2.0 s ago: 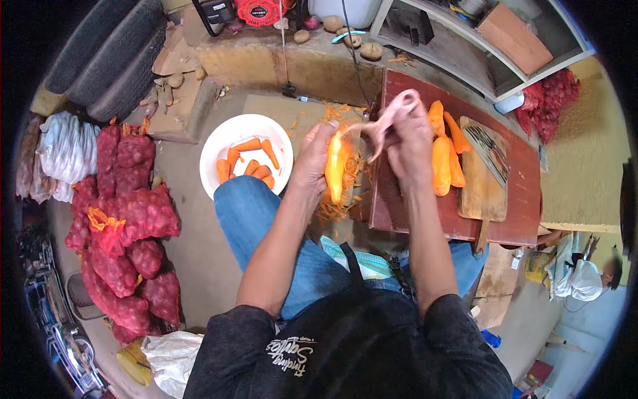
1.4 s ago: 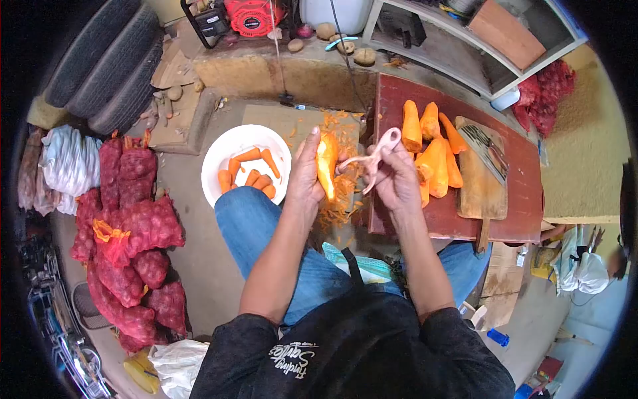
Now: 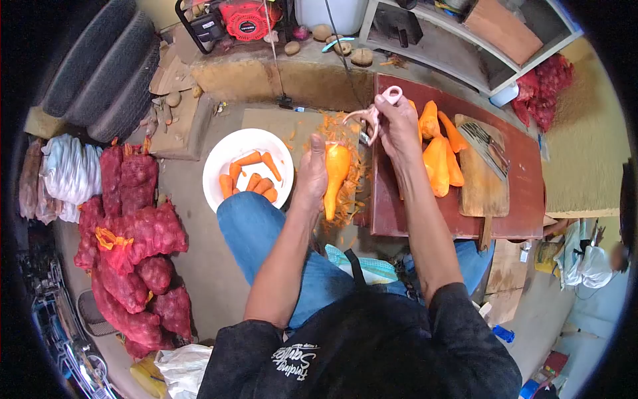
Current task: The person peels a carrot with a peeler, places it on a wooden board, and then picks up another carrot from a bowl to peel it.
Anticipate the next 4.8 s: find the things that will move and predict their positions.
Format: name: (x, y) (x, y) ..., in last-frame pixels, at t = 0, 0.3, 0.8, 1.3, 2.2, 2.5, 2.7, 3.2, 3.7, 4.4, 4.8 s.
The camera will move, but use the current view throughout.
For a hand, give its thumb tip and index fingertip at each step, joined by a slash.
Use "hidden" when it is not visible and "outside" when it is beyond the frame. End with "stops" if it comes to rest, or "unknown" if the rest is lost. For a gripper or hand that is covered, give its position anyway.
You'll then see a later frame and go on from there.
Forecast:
large forked orange carrot: (336, 175) (337, 177) (328, 168) (326, 172) (324, 169) (325, 172) (326, 168) (318, 169) (322, 165) (323, 172) (323, 170)
pink Y-shaped peeler: (374, 113) (376, 111) (355, 175) (372, 131) (364, 152) (372, 136) (345, 164) (335, 149) (337, 141) (347, 150) (348, 138)
left hand: (309, 134)/(343, 147) (310, 134)/(343, 147) (315, 133)/(334, 147) (312, 135)/(330, 146) (310, 135)/(327, 144) (313, 135)/(331, 147) (317, 135)/(337, 145) (305, 132)/(328, 139) (307, 128)/(328, 134) (310, 136)/(328, 141) (308, 134)/(328, 139)
right hand: (377, 97)/(380, 97) (378, 94)/(383, 93) (358, 170)/(361, 162) (376, 120)/(379, 115) (370, 142)/(372, 134) (379, 126)/(382, 121) (349, 156)/(351, 144) (335, 135)/(338, 129) (338, 126)/(340, 120) (350, 140)/(349, 132) (350, 128)/(351, 120)

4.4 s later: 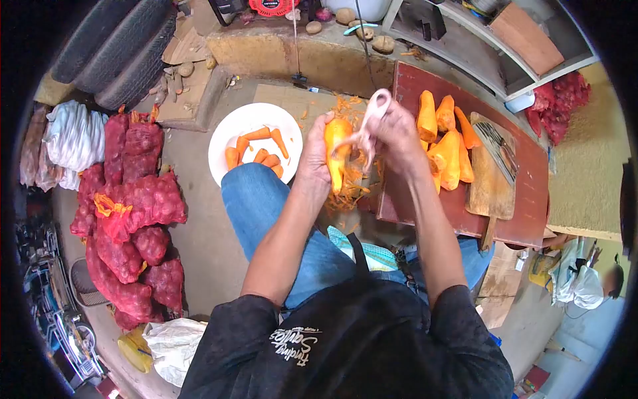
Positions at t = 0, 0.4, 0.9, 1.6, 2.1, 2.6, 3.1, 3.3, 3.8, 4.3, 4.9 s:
pink Y-shaped peeler: (366, 128) (368, 117) (367, 130) (363, 125) (379, 113) (387, 104) (379, 103) (389, 97) (398, 140) (373, 121) (375, 122)
right hand: (371, 118)/(370, 111) (372, 107)/(373, 99) (372, 121)/(373, 108) (375, 104)/(377, 95) (385, 104)/(385, 96) (395, 89)/(398, 90) (384, 92)/(388, 91) (397, 84)/(399, 87) (409, 132)/(405, 129) (383, 112)/(383, 107) (382, 114)/(382, 105)

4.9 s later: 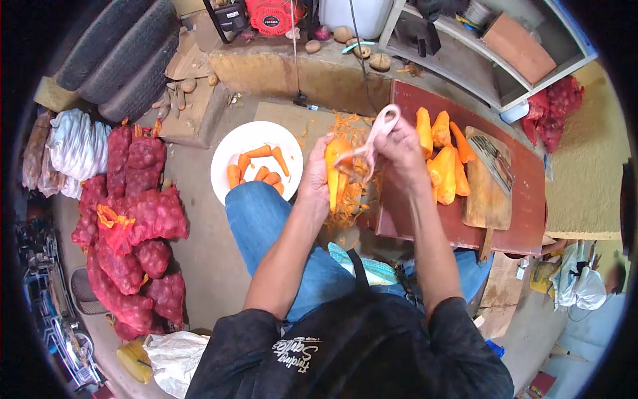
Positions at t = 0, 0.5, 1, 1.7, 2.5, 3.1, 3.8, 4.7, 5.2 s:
large forked orange carrot: (337, 169) (337, 163) (337, 171) (341, 172) (346, 178) (351, 173) (336, 165) (340, 171) (343, 172)
pink Y-shaped peeler: (372, 143) (369, 134) (382, 113) (369, 147) (377, 128) (382, 124) (383, 149) (377, 118) (377, 152)
right hand: (378, 135)/(379, 126) (376, 122)/(374, 116) (388, 106)/(391, 97) (376, 136)/(377, 127) (385, 116)/(385, 112) (394, 112)/(393, 112) (392, 139)/(392, 131) (385, 109)/(385, 108) (385, 141)/(385, 137)

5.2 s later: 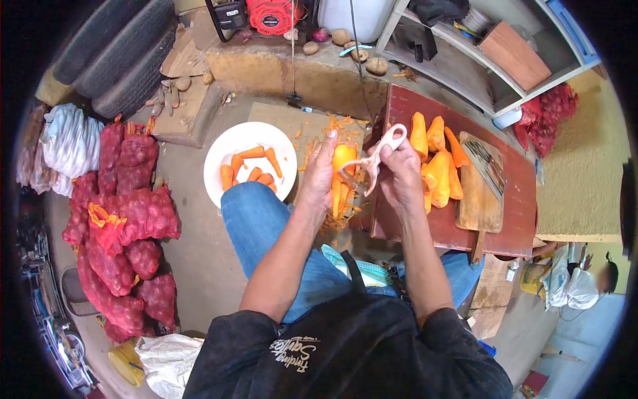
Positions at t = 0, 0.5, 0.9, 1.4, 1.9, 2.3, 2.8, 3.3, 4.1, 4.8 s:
pink Y-shaped peeler: (377, 156) (380, 129) (395, 147) (365, 163) (371, 167) (385, 141) (380, 121) (367, 154) (391, 118) (385, 128)
right hand: (385, 145)/(384, 140) (390, 118)/(389, 117) (406, 137)/(405, 134) (372, 155)/(369, 146) (377, 157)/(373, 141) (399, 133)/(395, 124) (388, 116)/(387, 114) (374, 143)/(372, 135) (400, 107)/(398, 105) (395, 114)/(395, 115)

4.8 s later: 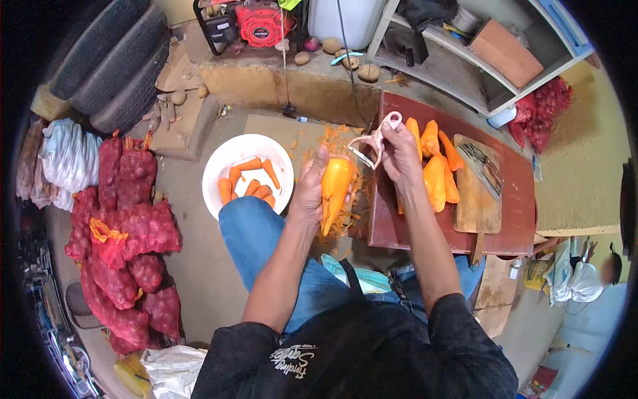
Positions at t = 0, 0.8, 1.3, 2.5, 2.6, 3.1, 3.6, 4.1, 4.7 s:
large forked orange carrot: (336, 188) (333, 182) (330, 179) (340, 184) (336, 184) (325, 174) (326, 175) (326, 181) (330, 180)
pink Y-shaped peeler: (377, 137) (358, 190) (345, 159) (375, 137) (381, 136) (379, 149) (359, 188) (347, 134) (367, 136)
left hand: (314, 148)/(345, 161) (320, 147)/(336, 153) (314, 140)/(334, 148) (333, 154)/(340, 143) (329, 154)/(335, 140) (303, 140)/(326, 143) (306, 141)/(333, 150) (309, 140)/(336, 151) (312, 143)/(336, 149)
right hand: (386, 123)/(386, 124) (359, 188)/(359, 168) (343, 149)/(341, 137) (382, 123)/(382, 125) (389, 123)/(389, 125) (384, 138)/(385, 136) (359, 181)/(357, 174) (354, 118)/(351, 122) (371, 124)/(372, 125)

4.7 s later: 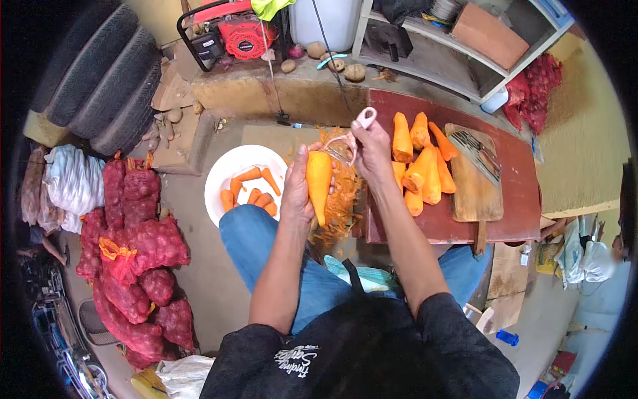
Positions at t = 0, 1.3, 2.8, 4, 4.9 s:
large forked orange carrot: (319, 182) (349, 189) (333, 192) (349, 189) (352, 179)
pink Y-shaped peeler: (352, 135) (411, 182) (377, 155) (378, 141) (382, 161)
left hand: (297, 148)/(323, 151) (356, 194)/(352, 154) (338, 203)/(356, 165) (354, 207)/(342, 140) (355, 193)/(324, 140)
right hand: (355, 123)/(357, 123) (418, 176)/(418, 168) (382, 147)/(385, 142) (387, 129)/(387, 127) (397, 148)/(389, 149)

